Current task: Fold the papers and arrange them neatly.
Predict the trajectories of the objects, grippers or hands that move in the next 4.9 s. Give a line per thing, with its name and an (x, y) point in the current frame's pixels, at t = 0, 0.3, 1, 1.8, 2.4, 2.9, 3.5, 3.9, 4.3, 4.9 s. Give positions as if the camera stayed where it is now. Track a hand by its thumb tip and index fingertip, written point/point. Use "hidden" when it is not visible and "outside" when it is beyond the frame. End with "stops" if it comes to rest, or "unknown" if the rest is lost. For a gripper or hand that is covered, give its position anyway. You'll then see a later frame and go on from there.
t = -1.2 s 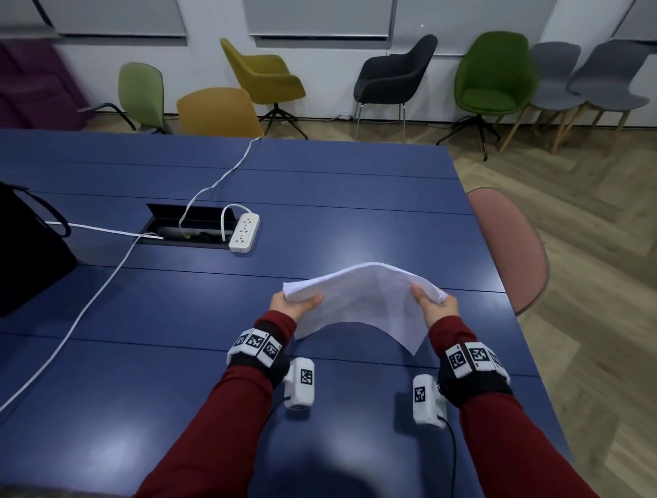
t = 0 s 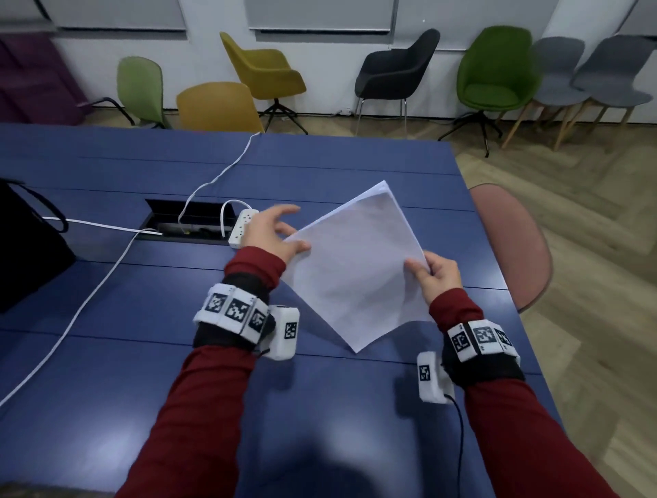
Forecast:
stack of white papers: (357, 266) (363, 256) (366, 313) (355, 342) (362, 275) (361, 277) (360, 272) (359, 276) (367, 301) (357, 346)
left hand: (312, 245)/(301, 214) (305, 225)/(290, 193) (333, 317)/(327, 311) (315, 346)/(320, 344) (325, 273)/(322, 268) (312, 214)/(321, 229) (327, 262)/(321, 246) (306, 271)/(320, 262) (316, 278)/(316, 277) (304, 337)/(303, 333)
right hand: (405, 261)/(400, 261) (408, 263)/(406, 260) (398, 304)/(401, 304) (395, 357)/(390, 349) (388, 288)/(392, 271) (420, 216)/(406, 232) (405, 240)/(413, 231) (408, 244)/(412, 233) (414, 244)/(411, 237) (397, 345)/(397, 345)

